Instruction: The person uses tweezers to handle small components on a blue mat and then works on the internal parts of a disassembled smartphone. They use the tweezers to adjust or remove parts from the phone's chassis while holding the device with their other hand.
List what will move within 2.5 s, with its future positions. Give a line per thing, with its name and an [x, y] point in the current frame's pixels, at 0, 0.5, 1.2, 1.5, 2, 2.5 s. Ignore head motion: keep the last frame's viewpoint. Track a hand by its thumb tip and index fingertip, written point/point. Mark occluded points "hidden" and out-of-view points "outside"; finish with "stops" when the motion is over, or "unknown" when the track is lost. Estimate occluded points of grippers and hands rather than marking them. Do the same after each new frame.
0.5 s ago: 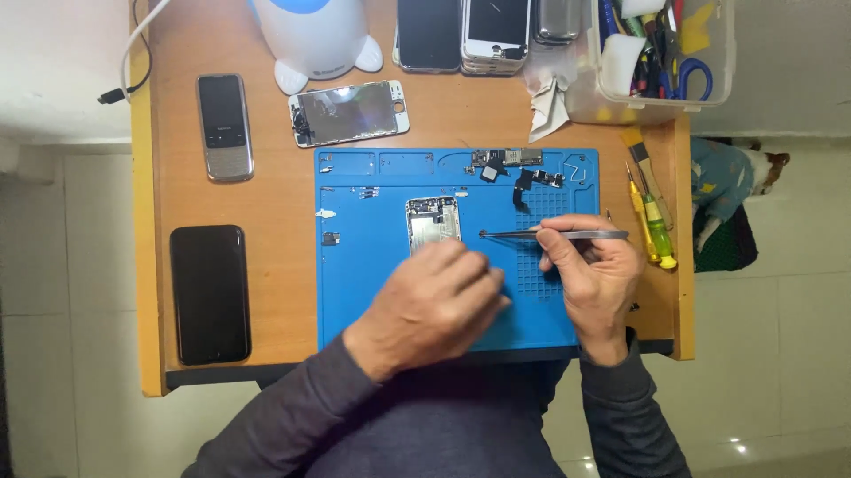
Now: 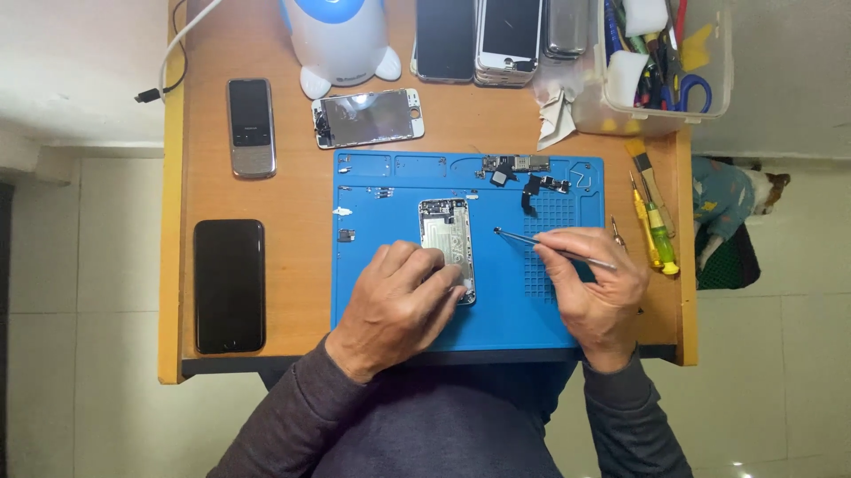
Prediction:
metal tweezers: [557, 250] [571, 262] [539, 259] [549, 255] [541, 254] [542, 252]
tiny metal phone component: [497, 230] [483, 245] stops
right hand: [538, 242]/[541, 239] [545, 250]/[547, 252] [521, 250]/[522, 248] [531, 244]/[531, 244] [523, 243]/[523, 244] [520, 241]/[517, 244]

